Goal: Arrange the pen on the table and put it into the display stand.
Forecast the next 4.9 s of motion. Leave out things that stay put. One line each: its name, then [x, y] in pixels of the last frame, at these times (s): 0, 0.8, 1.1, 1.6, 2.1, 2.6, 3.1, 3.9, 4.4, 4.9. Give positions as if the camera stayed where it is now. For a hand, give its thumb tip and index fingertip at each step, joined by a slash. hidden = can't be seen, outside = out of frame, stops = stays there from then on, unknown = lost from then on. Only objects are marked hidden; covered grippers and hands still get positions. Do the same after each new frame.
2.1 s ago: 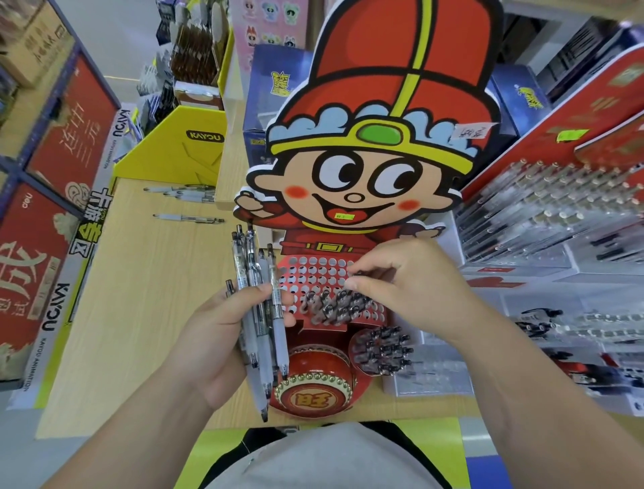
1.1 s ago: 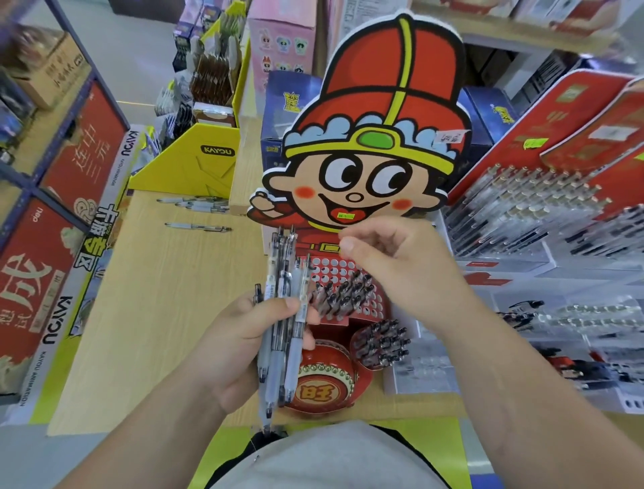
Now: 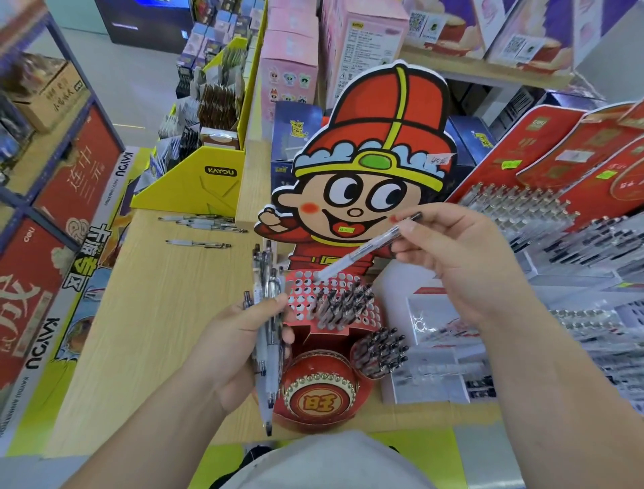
bunch of grey gel pens: [268, 328] [265, 324] [266, 322] [269, 316] [268, 321] [274, 325] [276, 329] [250, 333] [252, 332] [258, 322]
grey gel pen: [368, 247] [345, 281] [344, 285] [339, 285] [333, 300] hidden hidden hidden hidden hidden
grey gel pen: hidden hidden hidden hidden hidden hidden [310, 306] [354, 251] [330, 285] [326, 284]
left hand: [292, 294]/[291, 305] [277, 299]/[290, 302] [277, 298]/[291, 305] [281, 295]/[293, 295] [280, 299]/[291, 299] [304, 304]/[301, 309] [309, 312]/[311, 306] [275, 304]/[276, 310] [266, 307]/[271, 310] [272, 299]/[278, 301]
right hand: [402, 229]/[395, 220] [350, 264]/[349, 265] [349, 267]/[346, 268] [344, 272]/[344, 271] [333, 285]/[337, 283] [349, 259]/[340, 250] [313, 277]/[323, 283] [383, 238]/[376, 231] [341, 264]/[334, 265] [338, 264]/[331, 262]

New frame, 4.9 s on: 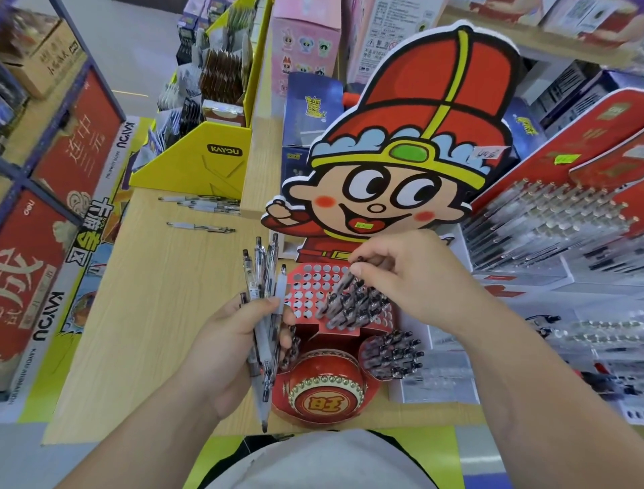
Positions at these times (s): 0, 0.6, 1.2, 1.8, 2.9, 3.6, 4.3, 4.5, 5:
bunch of grey gel pens: [264, 325] [267, 325] [266, 329] [290, 345] [244, 337] [246, 354] [231, 352] [232, 345] [238, 341]
grey gel pen: [339, 286] [341, 290] [333, 300] hidden hidden hidden hidden hidden hidden
grey gel pen: hidden hidden hidden [320, 326] [332, 283] [284, 355] [328, 276] [326, 287] [322, 287]
left hand: [279, 300]/[286, 302] [283, 301]/[287, 302] [284, 305]/[288, 306] [323, 335]/[328, 345] [272, 317]/[285, 306] [280, 338]/[283, 336] [253, 312]/[266, 317] [252, 308]/[266, 313] [250, 295]/[276, 312]
right hand: [354, 266]/[345, 263] [354, 270]/[347, 268] [338, 286]/[333, 280] [338, 282]/[332, 284] [371, 263]/[360, 252] [282, 369]/[275, 347] [347, 252]/[344, 233] [335, 265]/[329, 249] [331, 269]/[326, 251]

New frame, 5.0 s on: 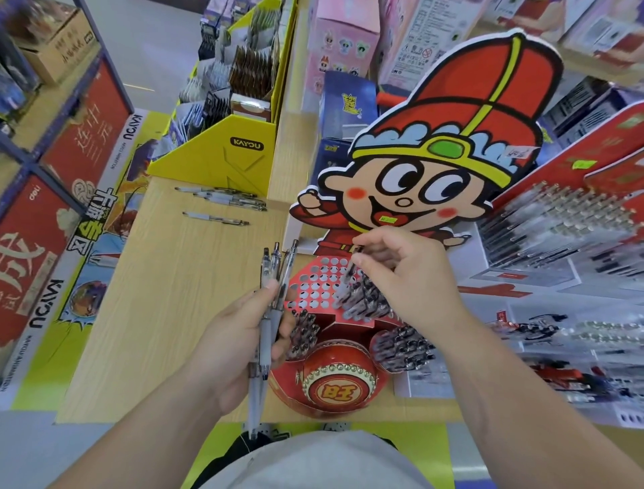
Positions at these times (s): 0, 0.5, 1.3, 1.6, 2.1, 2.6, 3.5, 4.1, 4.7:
bunch of grey gel pens: [266, 323] [262, 327] [254, 329] [259, 335] [308, 349] [336, 333] [320, 315] [329, 317] [333, 328]
grey gel pen: [347, 275] [345, 286] [343, 289] hidden hidden hidden hidden hidden hidden
grey gel pen: hidden hidden hidden hidden [355, 302] [444, 268] [414, 279] [401, 286] [398, 286]
left hand: [280, 279]/[301, 297] [273, 295]/[296, 302] [266, 304]/[288, 304] [272, 308]/[289, 310] [345, 321]/[340, 332] [359, 297]/[367, 297] [331, 282]/[346, 280] [344, 281]/[357, 281] [345, 291]/[363, 288]
right hand: [356, 258]/[353, 241] [349, 270]/[348, 267] [348, 275]/[349, 275] [346, 259]/[349, 262] [366, 276]/[358, 276] [470, 245]/[476, 237] [423, 271]/[418, 251] [406, 272]/[396, 259] [403, 273]/[396, 263]

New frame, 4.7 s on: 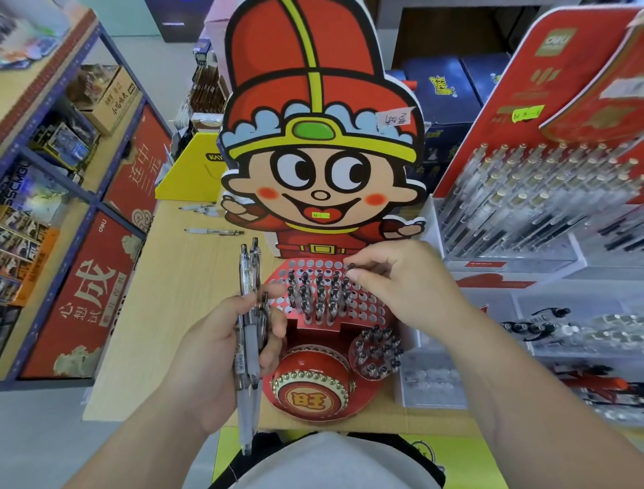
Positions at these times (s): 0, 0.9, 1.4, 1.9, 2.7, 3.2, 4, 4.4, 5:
bunch of grey gel pens: [249, 338] [252, 353] [250, 355] [281, 396] [239, 366] [228, 345] [236, 347] [241, 351] [251, 426]
grey gel pen: hidden hidden hidden [310, 317] [370, 237] [338, 265] [330, 286] [332, 284] hidden
left hand: [259, 298]/[293, 293] [263, 315]/[296, 308] [263, 314]/[298, 307] [319, 336]/[353, 347] [255, 314]/[281, 316] [243, 299]/[264, 301] [251, 301]/[271, 299] [257, 305]/[278, 306] [320, 341]/[330, 356]
right hand: [349, 271]/[342, 261] [355, 268]/[346, 260] [349, 269]/[335, 263] [334, 278]/[320, 278] [391, 218]/[387, 196] [346, 247]/[339, 234] [336, 266]/[326, 258] [342, 260]/[326, 246] [325, 279]/[318, 283]

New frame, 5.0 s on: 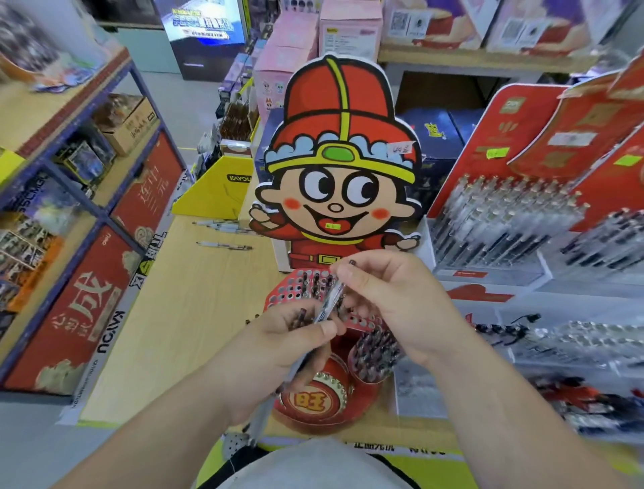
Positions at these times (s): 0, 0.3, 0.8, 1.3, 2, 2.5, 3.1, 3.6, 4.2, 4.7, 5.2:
bunch of grey gel pens: [274, 388] [251, 374] [243, 346] [247, 329] [249, 325] [259, 325] [288, 368] hidden hidden hidden hidden
grey gel pen: [328, 307] [369, 242] [327, 266] [328, 264] [320, 284] [320, 286] hidden hidden hidden hidden hidden
grey gel pen: hidden hidden hidden hidden hidden hidden [310, 330] [345, 248] [318, 265] [311, 273] [310, 280]
grey gel pen: hidden hidden hidden hidden hidden hidden hidden [243, 317] [253, 265] [255, 251] [272, 262]
left hand: [333, 321]/[341, 334] [278, 297]/[298, 315] [253, 292]/[271, 294] [254, 274]/[268, 275] [258, 273]/[271, 273] [267, 271]/[282, 272] [323, 312]/[345, 311] [249, 261]/[256, 268] [259, 249]/[275, 247] [259, 229]/[269, 215] [272, 255]/[273, 244]
right hand: [339, 271]/[333, 274] [399, 224]/[393, 210] [336, 244]/[331, 235] [340, 243]/[335, 237] [325, 268]/[320, 264] [325, 270]/[320, 265] [328, 279]/[326, 280] [390, 214]/[382, 212] [331, 239]/[329, 240] [319, 256]/[317, 254] [314, 267]/[310, 264]

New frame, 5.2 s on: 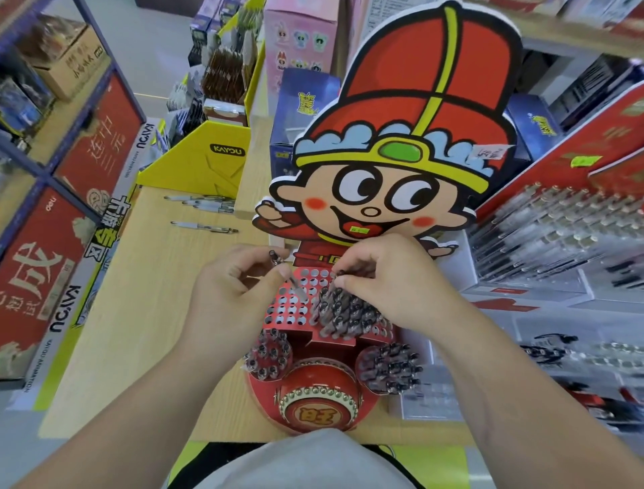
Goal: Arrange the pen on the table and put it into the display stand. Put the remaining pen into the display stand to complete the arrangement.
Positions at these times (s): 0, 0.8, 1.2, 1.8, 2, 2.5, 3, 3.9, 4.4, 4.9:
grey gel pen: [289, 276] [308, 282] [321, 288] [324, 297] [325, 299] hidden hidden hidden hidden hidden
small pile of grey gel pens: [204, 203] [204, 203] [204, 203] [204, 203] [204, 203] [204, 203] [204, 203] [204, 203] [220, 201] [210, 245]
grey gel pen: [204, 228] [204, 228] [204, 228] [204, 228] [204, 228] [204, 228] [204, 228] [204, 228] [204, 228] [193, 255]
left hand: [286, 265]/[290, 254] [309, 269]/[310, 270] [324, 273]/[323, 275] [323, 277]/[331, 276] [330, 264]/[333, 275] [326, 264]/[331, 276] [151, 240]/[155, 237] [143, 227]/[155, 203] [189, 232]/[216, 208] [170, 251]/[186, 252]
right hand: [334, 278]/[330, 275] [360, 267]/[348, 271] [380, 278]/[365, 277] [377, 280]/[364, 276] [376, 280]/[365, 277] [386, 278]/[378, 275] [277, 257]/[298, 239] [169, 262]/[194, 263] [176, 277]/[215, 273] [196, 259]/[210, 270]

